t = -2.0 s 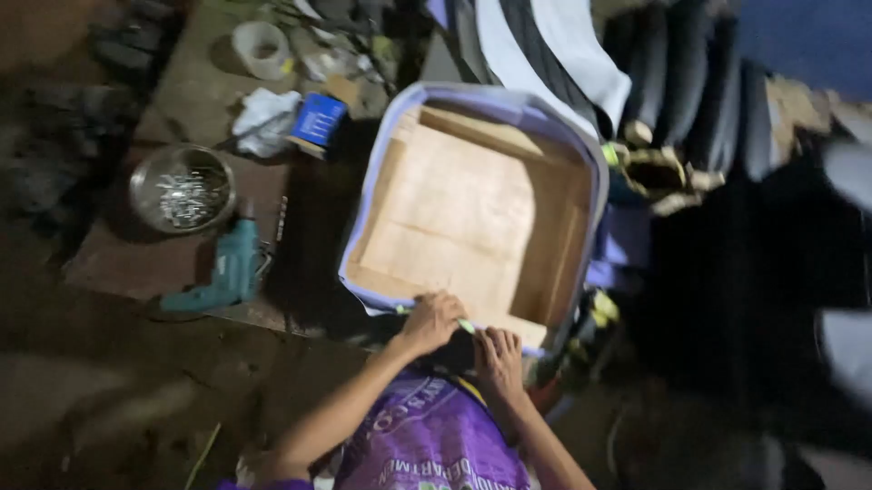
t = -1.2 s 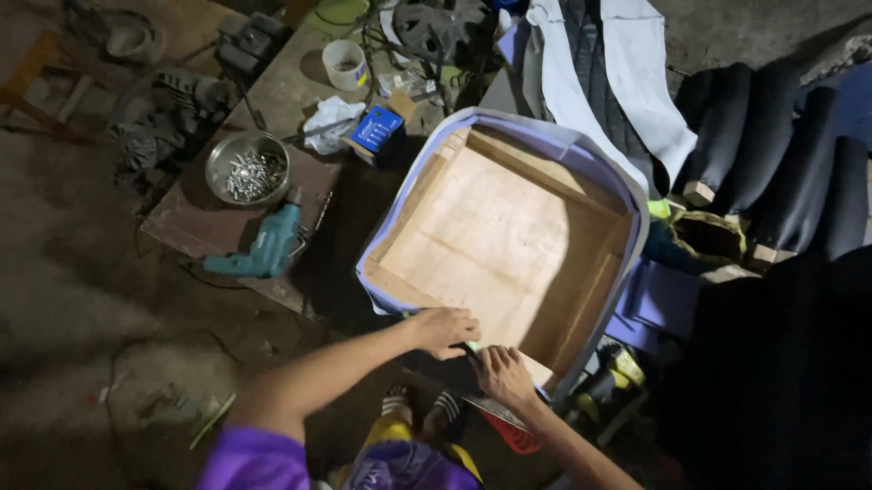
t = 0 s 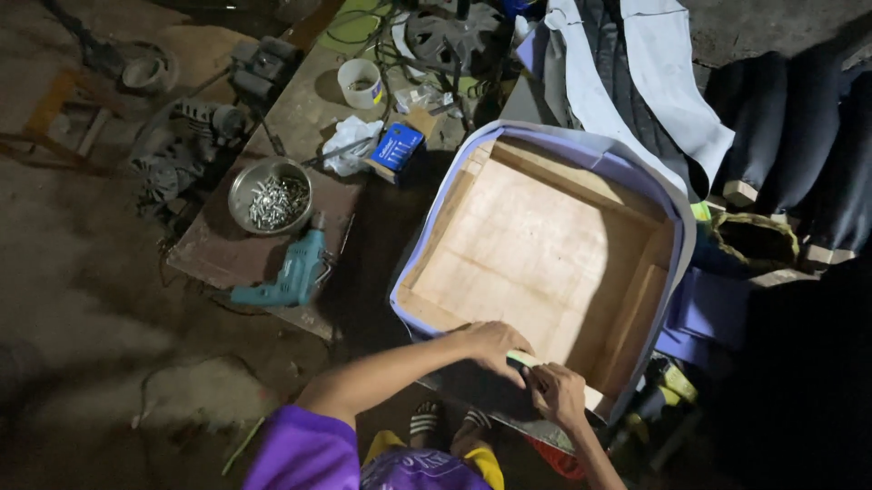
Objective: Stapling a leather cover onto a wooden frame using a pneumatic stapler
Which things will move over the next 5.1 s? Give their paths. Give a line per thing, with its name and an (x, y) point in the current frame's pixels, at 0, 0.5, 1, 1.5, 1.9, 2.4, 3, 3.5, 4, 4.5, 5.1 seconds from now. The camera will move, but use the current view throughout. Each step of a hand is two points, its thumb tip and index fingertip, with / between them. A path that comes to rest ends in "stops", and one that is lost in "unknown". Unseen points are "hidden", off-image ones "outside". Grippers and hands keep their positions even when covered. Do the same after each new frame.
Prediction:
wooden seat frame with foam and black leather cover: (538, 265) (536, 265) (521, 256) (524, 261) (506, 266) (503, 278) (497, 278) (502, 272) (507, 285) (516, 268) (521, 250)
yellow pneumatic stapler: (673, 388) (673, 388) (660, 382) (695, 443) (541, 477) (489, 394) (512, 402) (680, 450) (658, 384) stops
left hand: (524, 387)/(533, 354) (524, 376)/(527, 352) (518, 368)/(519, 357) (518, 376)/(521, 361) (517, 372)/(530, 359) (516, 374)/(521, 365) (516, 368)/(523, 362) (515, 378)/(524, 368) (522, 392)/(527, 384) (522, 398)/(527, 379) (524, 404)/(518, 400)
right hand: (527, 372)/(536, 384) (638, 378)/(625, 393) (634, 382)/(671, 390) (665, 426)/(669, 447) (504, 469)/(527, 465) (466, 389)/(469, 386) (495, 393)/(495, 392) (654, 448)/(669, 449) (549, 431)/(551, 416) (542, 408)/(555, 410) (544, 418)/(542, 416)

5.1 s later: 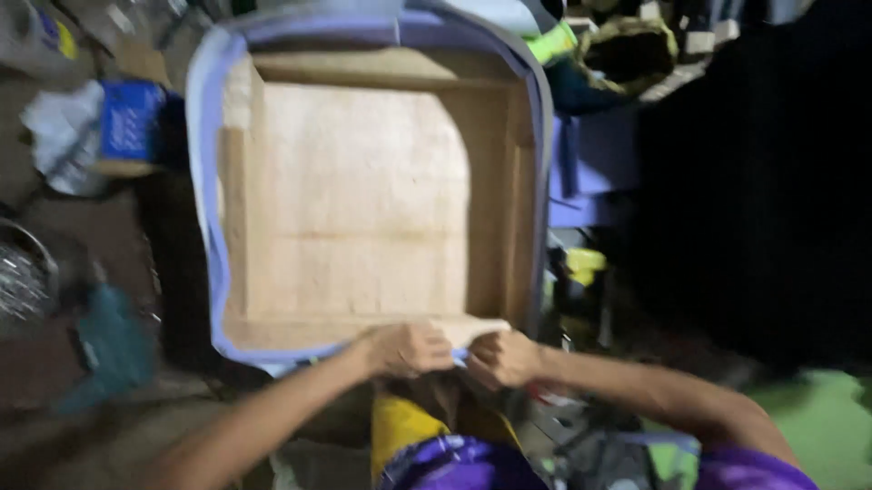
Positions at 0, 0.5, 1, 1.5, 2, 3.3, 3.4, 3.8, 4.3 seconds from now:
wooden seat frame with foam and black leather cover: (371, 191) (369, 187) (364, 233) (368, 249) (371, 245) (364, 253) (364, 252) (360, 251) (357, 255)
yellow pneumatic stapler: (580, 271) (580, 271) (580, 271) (580, 271) (580, 271) (451, 398) (446, 396) (445, 385) (475, 381)
left hand: (441, 374)/(439, 363) (444, 345)/(443, 345) (451, 323)/(441, 312) (439, 316)/(435, 317) (455, 334)/(445, 316) (454, 329)/(471, 309) (454, 329)/(470, 307) (452, 325)/(470, 305) (450, 321)/(468, 304)
right hand: (470, 370)/(470, 363) (470, 346)/(481, 348) (463, 336)/(474, 340) (467, 333)/(473, 336) (469, 330)/(474, 333) (429, 405)/(440, 386) (420, 403)/(428, 392) (423, 388)/(425, 386) (451, 391)/(459, 373)

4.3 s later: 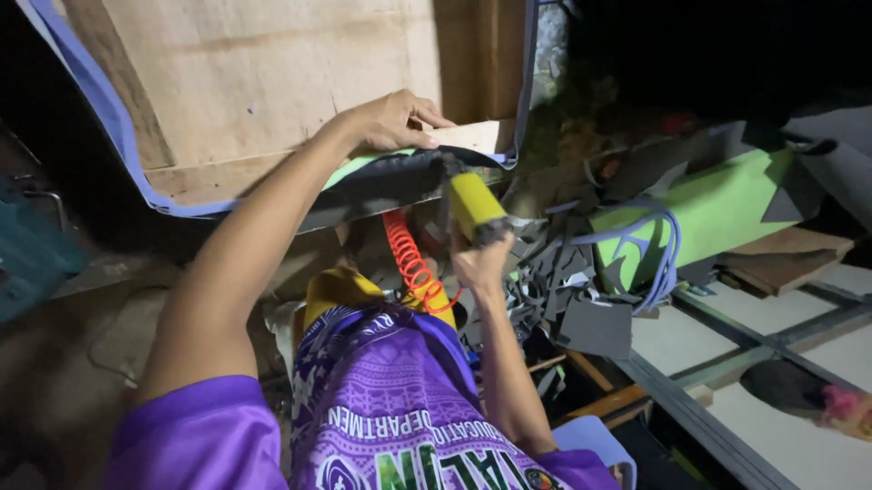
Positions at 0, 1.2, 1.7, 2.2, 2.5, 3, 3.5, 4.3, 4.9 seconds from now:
wooden seat frame with foam and black leather cover: (307, 79) (305, 47) outside (290, 16) (287, 15) (305, 58) (298, 56) (296, 72) (308, 64)
yellow pneumatic stapler: (476, 204) (558, 55) (558, 55) (558, 55) (558, 55) (558, 55) (593, 93) (470, 203) (534, 199)
left hand: (436, 148)/(452, 127) (453, 167)/(454, 152) (450, 184)/(467, 152) (458, 170)/(465, 131) (465, 159)/(462, 138) (465, 140)/(456, 133) (469, 141)/(462, 127) (476, 130)/(460, 129) (471, 128)/(461, 127)
right hand: (450, 220)/(456, 200) (490, 184)/(488, 173) (479, 180)/(482, 170) (478, 165)/(488, 165) (474, 148)/(493, 157) (589, 69)/(580, 83) (584, 106)/(597, 102) (443, 223)/(454, 201) (498, 216)/(522, 189)

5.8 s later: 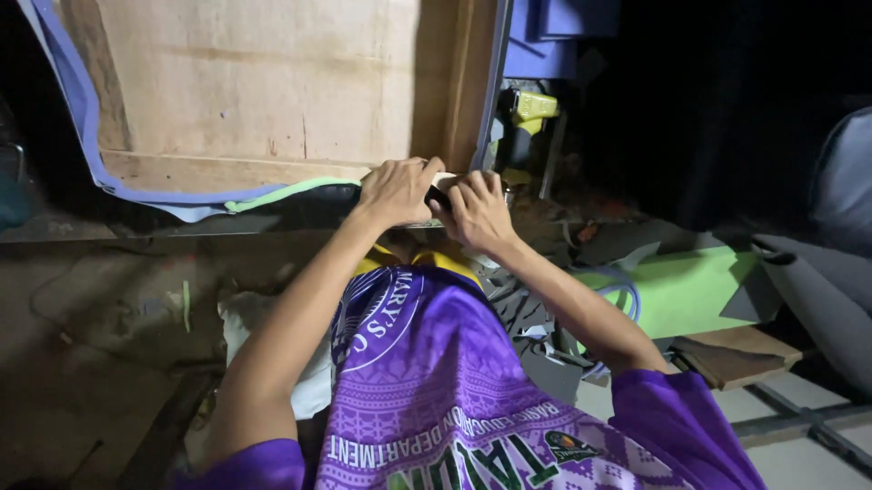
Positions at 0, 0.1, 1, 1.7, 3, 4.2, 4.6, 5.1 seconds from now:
wooden seat frame with foam and black leather cover: (279, 84) (281, 84) (285, 94) (286, 92) (275, 85) (269, 101) (282, 77) (304, 63)
yellow pneumatic stapler: (531, 113) (531, 113) (531, 113) (519, 252) (531, 179) (507, 112) stops
left hand: (426, 204)/(434, 173) (429, 204)/(430, 180) (448, 189)/(427, 181) (457, 186)/(435, 174) (404, 177)/(398, 163) (247, 213)/(241, 193) (248, 213)/(256, 198) (263, 211)/(259, 209)
right hand: (434, 203)/(452, 201) (434, 200)/(450, 201) (547, 155)/(541, 159) (487, 263)/(517, 246) (515, 202)/(519, 205) (257, 199)/(247, 190) (257, 214)/(261, 205) (255, 207)/(265, 203)

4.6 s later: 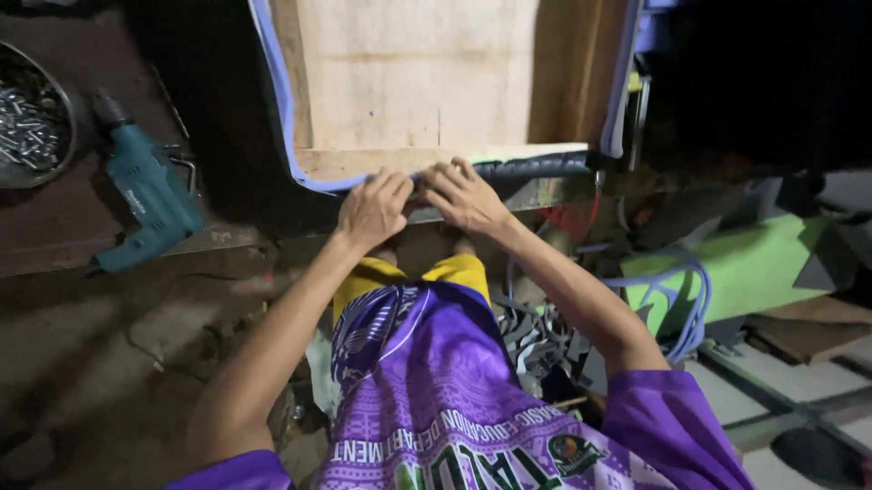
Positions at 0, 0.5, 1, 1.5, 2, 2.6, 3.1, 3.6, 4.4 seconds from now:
wooden seat frame with foam and black leather cover: (443, 75) (456, 62) (440, 57) (442, 56) (448, 76) (447, 68) (442, 74) (444, 87) (435, 103)
yellow pneumatic stapler: (636, 84) (636, 84) (636, 84) (636, 84) (636, 84) (636, 84) (636, 84) (632, 93) (448, 233)
left hand: (395, 208)/(407, 191) (402, 207)/(398, 205) (393, 180)/(364, 190) (407, 206)/(395, 197) (400, 201)/(394, 205) (408, 177)/(392, 180) (406, 168)/(393, 172) (406, 165)/(389, 168) (402, 161)/(387, 165)
right hand: (431, 199)/(426, 193) (435, 191)/(434, 189) (429, 185)/(430, 188) (421, 169)/(416, 177) (417, 177)/(425, 180) (420, 171)/(421, 177) (693, 140)/(699, 121) (648, 107)/(636, 96) (422, 238)/(434, 228)

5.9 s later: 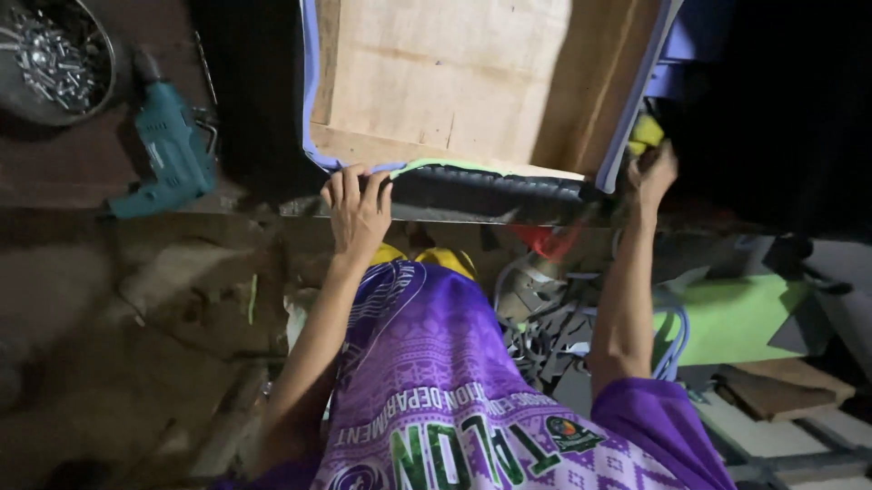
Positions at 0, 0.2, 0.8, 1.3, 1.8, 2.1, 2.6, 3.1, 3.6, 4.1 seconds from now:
wooden seat frame with foam and black leather cover: (477, 79) (484, 76) (493, 70) (483, 76) (474, 66) (469, 70) (482, 77) (474, 85) (458, 106) (452, 112)
yellow pneumatic stapler: (646, 135) (649, 134) (649, 134) hidden hidden hidden (655, 153) (674, 165) (427, 248) (412, 219)
left hand: (390, 183)/(385, 175) (388, 187)/(379, 170) (379, 186)/(382, 187) (379, 196)/(378, 191) (389, 164)/(370, 166) (386, 153)/(370, 160) (392, 162)/(382, 168) (387, 153)/(379, 159) stops
right hand: (642, 158)/(657, 141) (599, 145)/(586, 136) (407, 185)/(406, 176) (402, 176)/(406, 176) (399, 150)/(402, 160) (428, 175)/(437, 137) (631, 173)/(643, 179) (641, 185)/(671, 159) (398, 249)/(410, 243) (384, 216)/(388, 218)

